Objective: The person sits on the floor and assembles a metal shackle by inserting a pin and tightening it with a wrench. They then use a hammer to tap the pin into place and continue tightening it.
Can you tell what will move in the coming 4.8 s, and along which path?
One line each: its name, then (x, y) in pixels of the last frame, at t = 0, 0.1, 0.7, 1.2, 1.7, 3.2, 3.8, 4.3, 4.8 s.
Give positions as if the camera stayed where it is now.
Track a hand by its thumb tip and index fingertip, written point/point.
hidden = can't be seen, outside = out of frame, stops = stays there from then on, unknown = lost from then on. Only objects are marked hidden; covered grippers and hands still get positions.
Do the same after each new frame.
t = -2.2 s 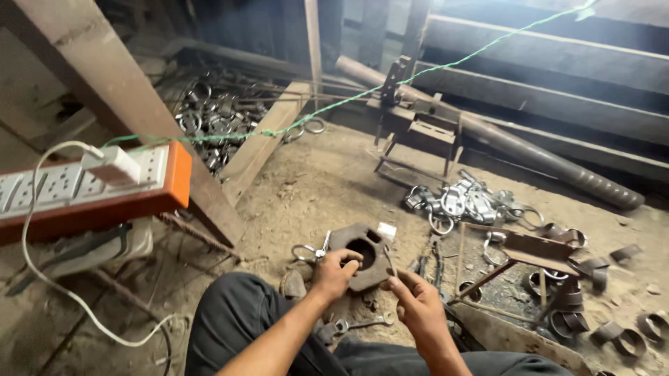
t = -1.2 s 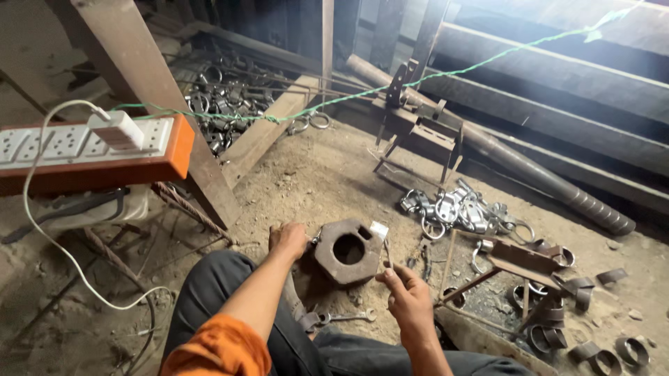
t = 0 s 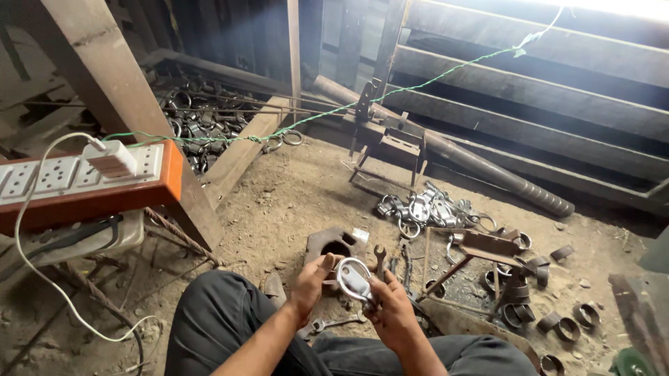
rusty open-end wrench: (379, 265) (378, 268) (354, 302) (334, 289) (333, 290) (342, 290) (338, 292) (341, 302) (346, 307)
silver U-shaped shackle ring: (352, 278) (357, 276) (334, 266) (311, 252) (313, 251) (323, 250) (315, 252) (327, 260) (342, 265)
silver looped shackle bracket: (356, 281) (360, 279) (330, 278) (309, 266) (313, 266) (320, 266) (316, 273) (321, 270) (333, 271)
small steel nut: hidden hidden (345, 287) (327, 277) (329, 276) (331, 276) (332, 277) hidden hidden
left hand: (333, 255)/(343, 257) (333, 258)/(351, 254) (320, 250)/(327, 257) (289, 242)/(302, 248) (291, 239)/(306, 251) (309, 233)/(324, 249) (295, 240)/(307, 254) (321, 253)/(320, 258) (341, 264)/(337, 266)
right hand: (373, 275)/(366, 267) (379, 278)/(366, 271) (365, 280)/(338, 295) (338, 300)/(338, 284) (335, 303)/(336, 288) (341, 296)/(342, 299) (344, 304)/(333, 313) (347, 305)/(331, 320) (352, 305)/(343, 322)

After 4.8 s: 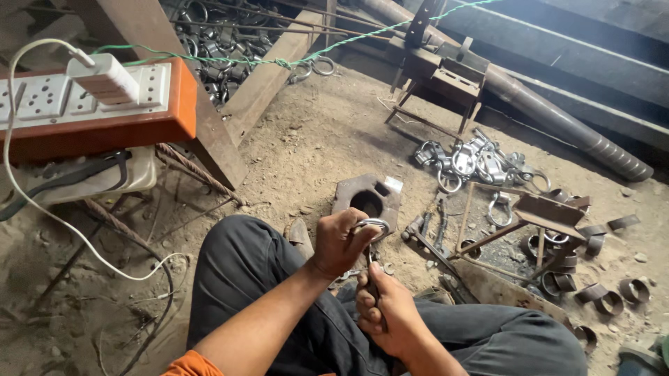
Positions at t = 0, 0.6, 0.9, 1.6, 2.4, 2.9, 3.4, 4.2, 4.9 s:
rusty open-end wrench: (370, 267) (372, 253) (361, 255) (392, 246) (362, 253) (363, 251) (365, 262) (387, 243) (392, 240)
silver U-shaped shackle ring: (374, 227) (353, 210) (348, 209) (356, 208) (354, 207) (348, 204) (356, 221) (362, 222) (362, 220)
silver looped shackle bracket: (362, 232) (345, 227) (341, 228) (347, 225) (343, 227) (342, 222) (348, 230) (354, 235) (354, 235)
small steel nut: hidden (362, 238) (356, 242) (356, 241) (357, 240) (353, 234) (358, 241) (366, 253) (368, 250)
left hand: (372, 225)/(365, 226) (332, 189)/(341, 208) (320, 188)/(333, 211) (333, 187)/(349, 204) (330, 186)/(343, 202) (320, 183)/(332, 201) (340, 212)/(343, 215) (337, 201)/(351, 208) (340, 198)/(353, 213)
right hand: (377, 265)/(366, 282) (374, 264)/(386, 271) (365, 264)/(363, 288) (384, 254)/(395, 266) (361, 263)/(362, 287) (366, 262)/(369, 280) (373, 259)/(368, 279) (367, 254)/(366, 254) (374, 249)/(369, 252)

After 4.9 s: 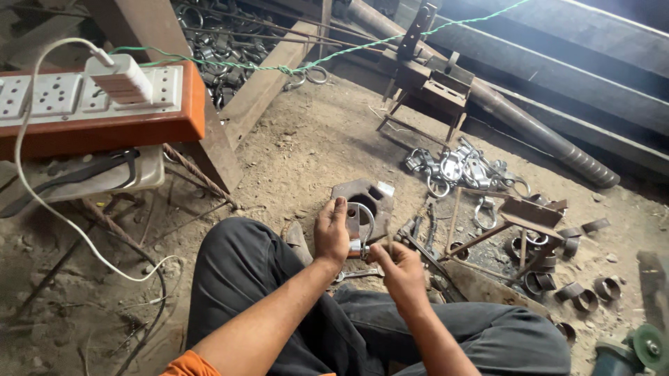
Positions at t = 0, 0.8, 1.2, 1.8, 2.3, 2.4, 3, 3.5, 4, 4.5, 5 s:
rusty open-end wrench: (390, 239) (388, 241) (393, 236) (392, 238) (384, 239) (384, 241) (414, 228) (453, 230) (387, 249) (377, 250) (427, 242)
silver U-shaped shackle ring: (362, 219) (360, 218) (363, 217) (364, 218) (361, 218) (362, 218) (354, 209) stops
silver looped shackle bracket: (354, 234) (353, 233) (354, 232) (356, 233) (354, 232) (354, 232) (348, 223) stops
left hand: (341, 198)/(352, 213) (339, 197)/(350, 210) (338, 197)/(350, 211) (343, 198)/(353, 212) (342, 197)/(351, 215) (341, 198)/(350, 216) (328, 194)/(343, 199) (327, 194)/(341, 198) (328, 194)/(343, 199) stops
right hand: (373, 247)/(368, 251) (368, 249)/(367, 247) (374, 249)/(372, 245) (372, 250)/(371, 245) (369, 247)/(365, 255) (366, 251)/(365, 252) (401, 241)/(394, 229) (445, 264)/(432, 258) (390, 264)/(388, 263) (380, 260)/(377, 257) (424, 265)/(418, 257)

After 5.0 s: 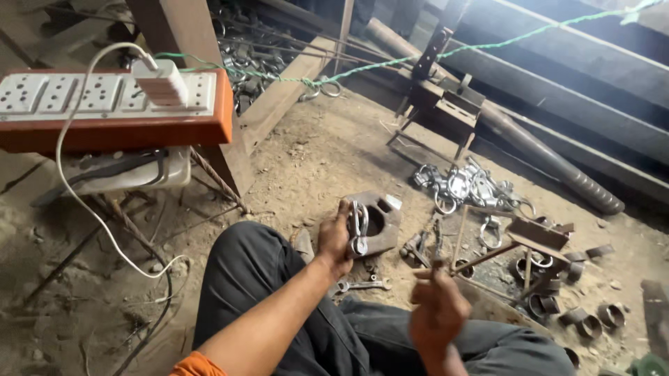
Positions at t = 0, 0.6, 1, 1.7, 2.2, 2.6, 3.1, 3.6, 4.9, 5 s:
rusty open-end wrench: (437, 258) (399, 247) (461, 250) (474, 246) (473, 250) (438, 248) (435, 245) (447, 245) hidden hidden
silver U-shaped shackle ring: (362, 219) (392, 251) (438, 248) (450, 243) (452, 248) (422, 251) (421, 254) (424, 249) (402, 257) (401, 259)
silver looped shackle bracket: (355, 234) (375, 264) (420, 260) (430, 258) (429, 259) (400, 264) (393, 264) (371, 256) (361, 243) (361, 242)
steel bolt pin: hidden hidden (394, 266) (381, 249) (372, 271) hidden hidden hidden hidden hidden
left hand: (341, 203)/(353, 216) (378, 228)/(379, 241) (402, 264)/(408, 259) (379, 234)/(384, 239) (382, 259)/(376, 257) (391, 244)/(395, 241) (395, 258)/(401, 243) (384, 250)/(394, 239) (358, 233)/(356, 229) (355, 234)/(353, 228)
right hand: (433, 280)/(427, 272) (384, 262)/(383, 267) (440, 252)/(435, 255) (449, 253)/(445, 257) (448, 252)/(444, 258) (416, 256)/(411, 260) (418, 255)/(408, 257) (431, 253)/(419, 256) (403, 275)/(408, 269) (402, 275)/(402, 268)

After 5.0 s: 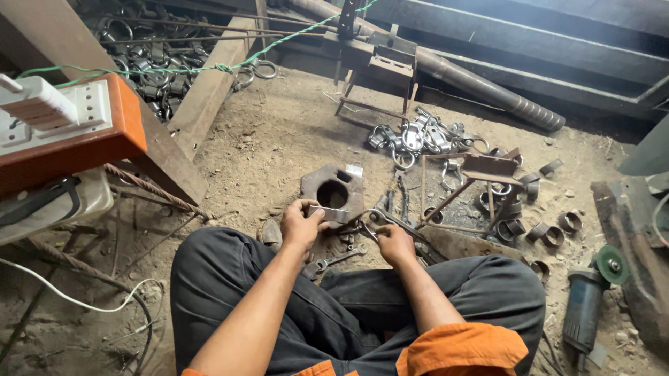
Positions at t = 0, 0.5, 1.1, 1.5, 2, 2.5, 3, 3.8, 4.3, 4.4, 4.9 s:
silver looped shackle bracket: (330, 215) (335, 215) (345, 201) (340, 202) (333, 203) (330, 210) (332, 212) (336, 215) (338, 214) (336, 216) (344, 210)
ball-peen hammer: (414, 232) (401, 223) (396, 219) (397, 205) (384, 216) (373, 223) (383, 187) (373, 178) (384, 182) (363, 202) (369, 201)
left hand: (323, 209)/(319, 204) (328, 223)/(327, 215) (334, 203)/(342, 208) (338, 208)/(337, 204) (335, 215)/(324, 207) (327, 221)/(324, 216) (329, 224)/(325, 216) (325, 226)/(325, 224) (323, 227)/(327, 227) (327, 224)/(328, 223) (344, 218)/(340, 215)
right hand: (381, 236)/(379, 230) (408, 219)/(405, 218) (402, 211)/(404, 217) (405, 212)/(410, 213) (392, 220)/(394, 217) (392, 218)/(393, 220) (396, 192)/(395, 203) (383, 190)/(381, 181) (386, 193)/(383, 183) (369, 210)/(372, 201) (376, 207)/(382, 204)

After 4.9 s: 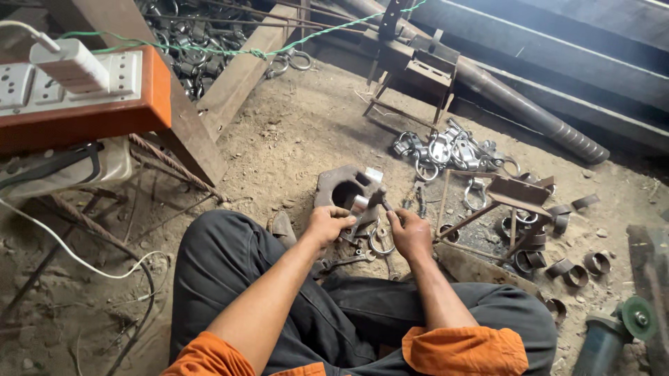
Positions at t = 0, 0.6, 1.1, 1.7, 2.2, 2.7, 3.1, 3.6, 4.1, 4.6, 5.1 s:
silver looped shackle bracket: (356, 211) (355, 211) (350, 214) (347, 216) (346, 216) (344, 206) (344, 205) (345, 205) (344, 203) (347, 203) (335, 199)
ball-peen hammer: (384, 206) (385, 206) (382, 185) (372, 210) (377, 205) (365, 206) (365, 203) (376, 193) (369, 189) (367, 199) (388, 202)
left hand: (355, 219)/(352, 216) (354, 218)/(351, 215) (343, 225)/(342, 218) (338, 221)/(342, 214) (346, 225)/(338, 218) (340, 216)/(335, 216) (340, 216)/(336, 214) (338, 215)/(336, 217) (337, 213)/(335, 214) (334, 211)/(336, 215) (336, 205)/(331, 206)
right hand: (390, 213)/(396, 211) (389, 214)/(397, 212) (389, 200)/(390, 190) (378, 221)/(382, 213) (382, 215)/(387, 207) (370, 214)/(370, 201) (370, 215)/(371, 202) (381, 207)/(381, 195) (374, 203)/(374, 189) (368, 214)/(363, 199) (394, 218)/(398, 203)

